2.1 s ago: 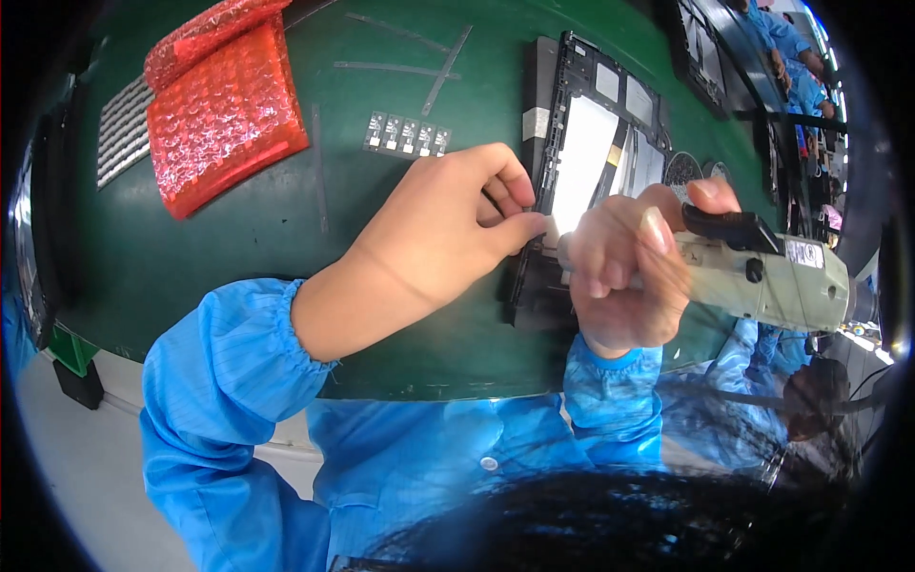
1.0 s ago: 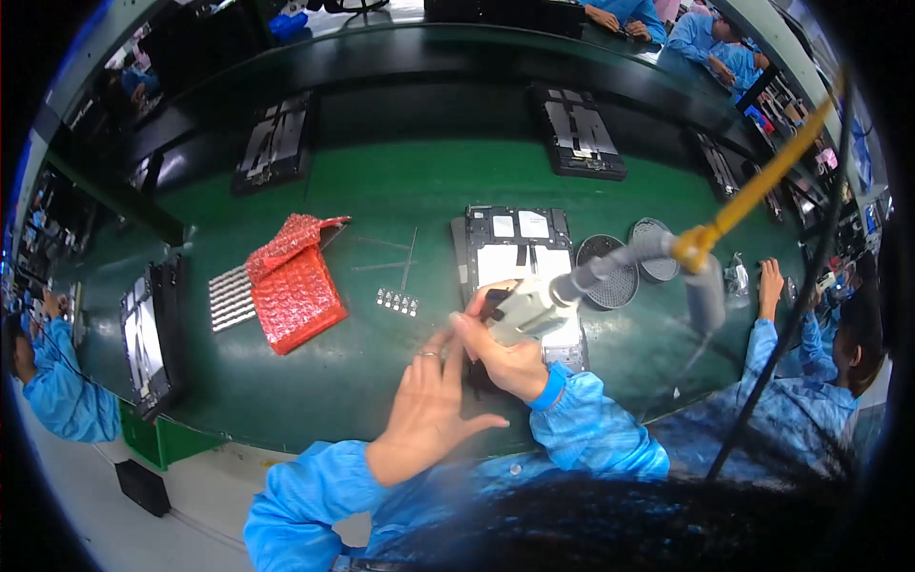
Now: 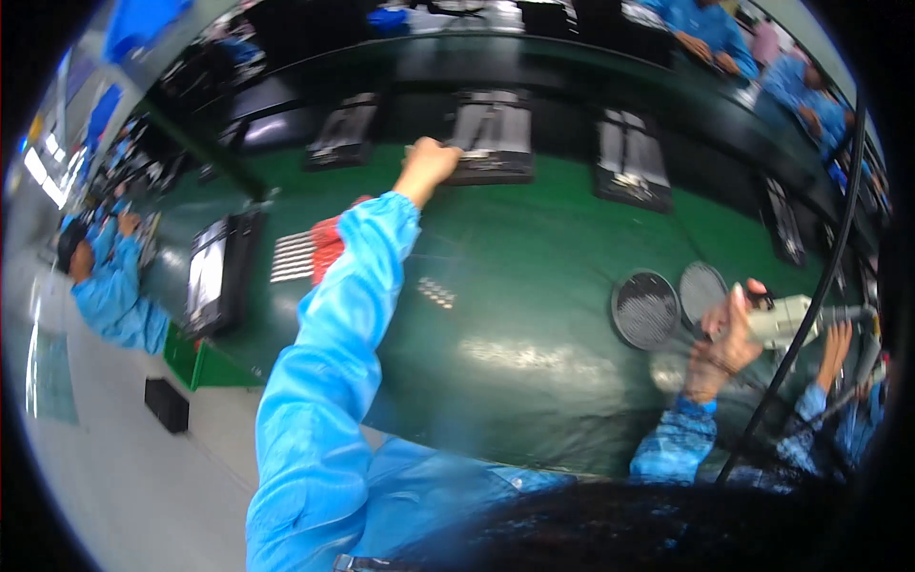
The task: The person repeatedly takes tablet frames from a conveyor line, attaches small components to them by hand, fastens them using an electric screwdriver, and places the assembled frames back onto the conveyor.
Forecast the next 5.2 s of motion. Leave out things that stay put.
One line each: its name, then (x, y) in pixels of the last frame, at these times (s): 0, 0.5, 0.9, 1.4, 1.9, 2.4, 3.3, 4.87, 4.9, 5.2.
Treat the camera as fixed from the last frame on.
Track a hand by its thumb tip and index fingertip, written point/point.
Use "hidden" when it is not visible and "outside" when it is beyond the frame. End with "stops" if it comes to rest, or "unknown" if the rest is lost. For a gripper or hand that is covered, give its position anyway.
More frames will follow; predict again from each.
electric screwdriver: (779, 322) (765, 307) (754, 313) (756, 306) (748, 299) (747, 301) (758, 314) (618, 298) (616, 297) (610, 298)
black tablet frame: (490, 137) (511, 148) stops
black tablet frame: (632, 160) (639, 160) (615, 197) (553, 315) stops
left hand: (457, 153)/(439, 142) (615, 174)/(600, 141) (561, 194)/(565, 195) (462, 393)/(462, 352) (411, 307)/(411, 285) (405, 308)/(407, 282) (442, 306)/(447, 283) (498, 349)/(504, 335) (499, 349)/(504, 334) (500, 352)/(504, 344)
right hand: (738, 290)/(752, 279) (717, 288)/(729, 273) (703, 292)/(719, 281) (706, 286)/(721, 269) (695, 284)/(708, 267) (698, 287)/(709, 274) (715, 292)/(724, 276) (570, 291)/(573, 248) stops

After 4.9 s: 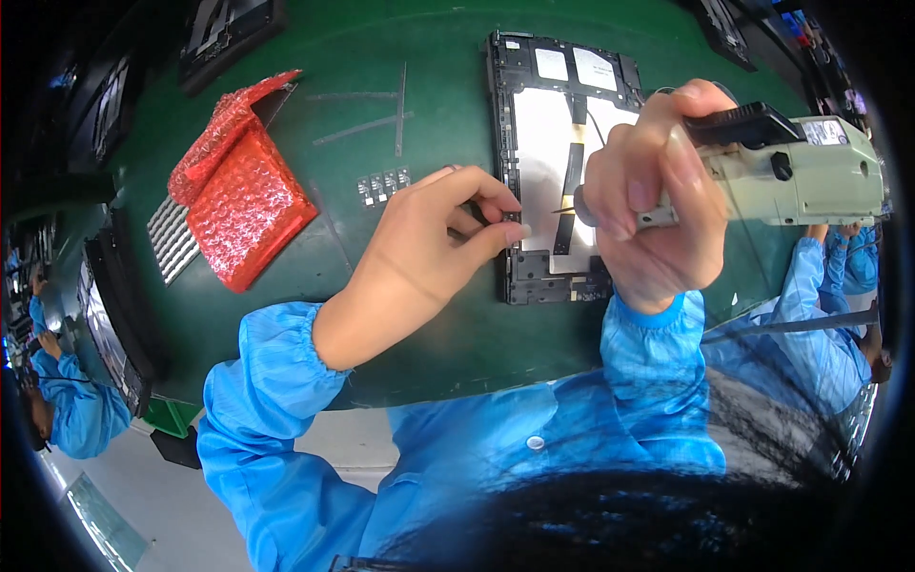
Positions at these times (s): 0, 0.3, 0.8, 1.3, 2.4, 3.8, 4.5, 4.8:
electric screwdriver: (779, 176) (773, 177) (766, 176) (701, 158) (672, 141) (724, 178) (718, 179) (703, 164)
left hand: (507, 234)/(505, 210) (514, 241)/(512, 224) (516, 240)/(514, 215) (520, 239)/(493, 203) (524, 240)/(495, 206) (517, 237)/(517, 219) (515, 242)/(516, 216) (515, 252)/(488, 185)
right hand: (679, 149)/(665, 68) (684, 149)/(667, 72) (668, 155)/(652, 74) (560, 143)/(569, 85) (521, 140)/(538, 83) (588, 141)/(606, 92) (569, 168)/(595, 107) (559, 145)/(579, 82)

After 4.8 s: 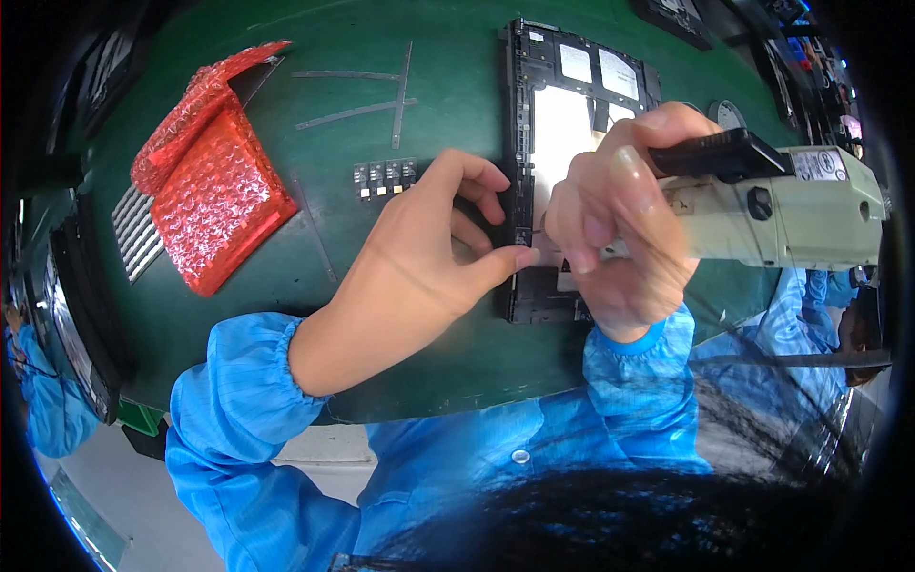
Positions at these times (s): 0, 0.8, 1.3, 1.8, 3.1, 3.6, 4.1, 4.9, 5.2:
electric screwdriver: (758, 210) (739, 206) (731, 198) (696, 160) (794, 160) (783, 150) (822, 188) (733, 250) (725, 254)
right hand: (608, 162)/(636, 94) (571, 157)/(605, 107) (569, 149)/(601, 105) (501, 169)/(531, 141) (732, 111)/(738, 100) (720, 105)/(728, 94) (764, 130)/(776, 107) (579, 228)/(637, 161) (579, 224)/(632, 163)

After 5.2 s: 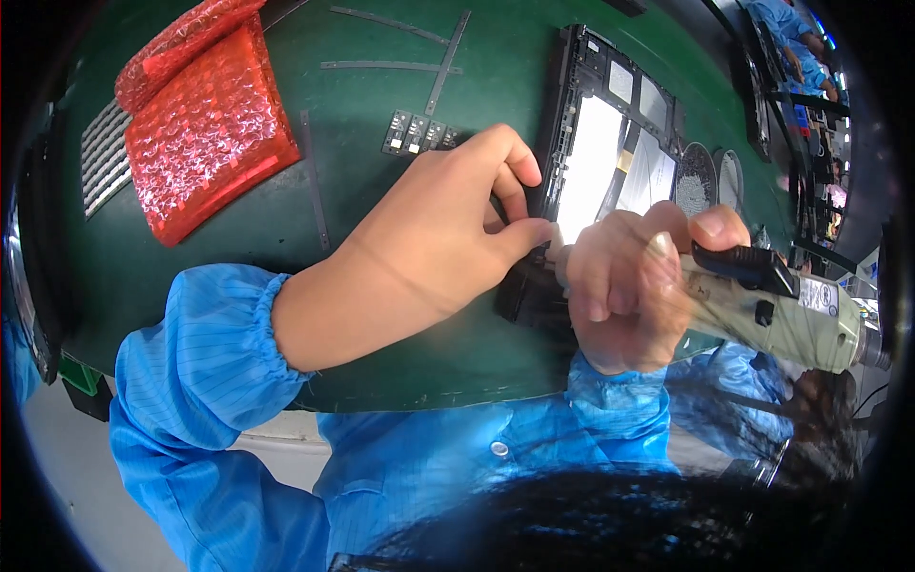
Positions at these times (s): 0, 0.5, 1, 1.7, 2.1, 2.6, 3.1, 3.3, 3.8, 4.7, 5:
electric screwdriver: (765, 307) (758, 299) (744, 256) (796, 276) (804, 275) (785, 240) (787, 230) (784, 231) (810, 279) (819, 269) (819, 269)
black tablet frame: (608, 172) (608, 157) (581, 164) (654, 0) outside outside outside outside outside outside hidden
black tablet frame: outside outside outside outside outside outside (596, 159) (607, 196) (629, 205) stops
strip of small circuit boards: (419, 136) (419, 136) (419, 136) (419, 136) (419, 136) (419, 136) (419, 136) (419, 136) (423, 149) (446, 164) (446, 164)
left hand: (534, 234)/(526, 190) (517, 233)/(522, 183) (505, 321)/(516, 231) (653, 12)/outside outside outside (480, 244)/(444, 178) (495, 315)/(477, 231) (424, 171)/(443, 121) (554, 260)/(554, 235) (548, 267)/(553, 245)
right hand: (646, 252)/(701, 210) (592, 225)/(648, 207) (654, 241)/(671, 204) (778, 236)/(784, 223) (783, 234)/(788, 216) (755, 197)/(763, 185) (748, 183)/(756, 174) (738, 181)/(749, 179) (789, 231)/(794, 206) (760, 214)/(779, 162) (761, 214)/(785, 164)

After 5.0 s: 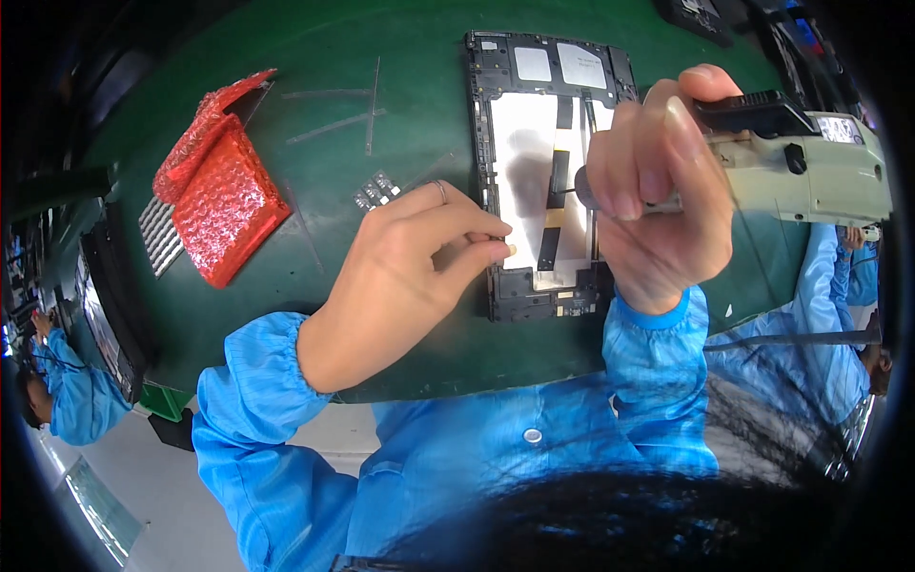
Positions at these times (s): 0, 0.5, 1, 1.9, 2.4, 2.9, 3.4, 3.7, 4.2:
electric screwdriver: (793, 172) (789, 177) (788, 175) (788, 227) (793, 233) (792, 243) (778, 221) (719, 224) (697, 226)
small circuit board: (502, 239) (499, 246) (494, 232) hidden hidden hidden (483, 245) (483, 245) hidden
left hand: (495, 255)/(496, 234) (495, 262)/(489, 241) (492, 256)/(485, 228) (520, 252)/(523, 225) (521, 257)/(521, 234) (527, 261)/(519, 241) (493, 268)/(470, 187) (511, 269)/(481, 211) (500, 273)/(487, 207)
right hand: (677, 128)/(674, 48) (671, 127)/(663, 43) (672, 127)/(661, 42) (647, 191)/(665, 102) (642, 199)/(666, 124) (642, 214)/(674, 139) (609, 189)/(643, 128) (544, 194)/(575, 134) (526, 200)/(561, 150)

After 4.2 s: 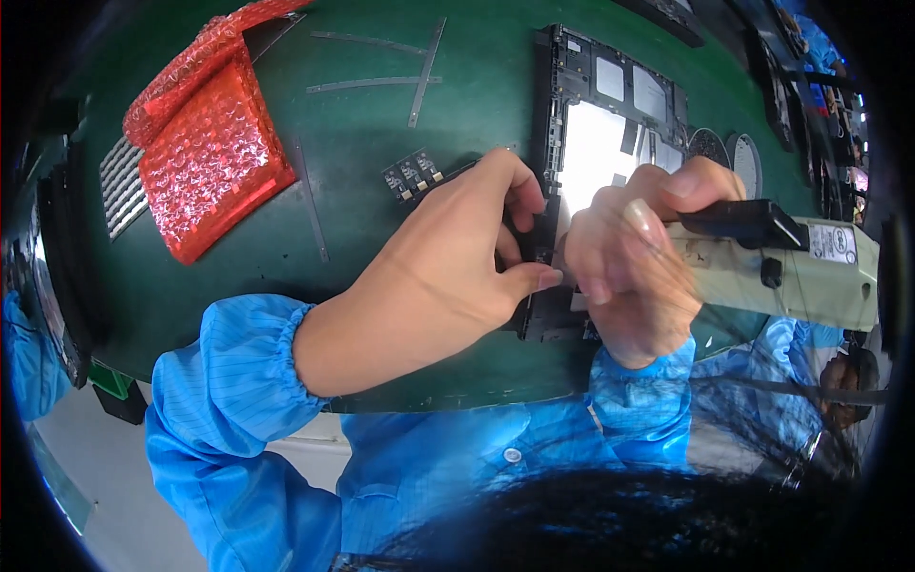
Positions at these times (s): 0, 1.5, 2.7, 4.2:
electric screwdriver: (772, 269) (800, 215) (790, 287) (724, 283)
black tablet frame: (608, 172) (589, 178) (589, 178) (598, 160)
left hand: (537, 277)/(531, 206) (494, 264)/(476, 208) (526, 246)/(508, 206) (505, 284)/(497, 210)
right hand: (616, 211)/(665, 172) (756, 159)/(767, 152) (713, 264)/(753, 212) (542, 256)/(589, 226)

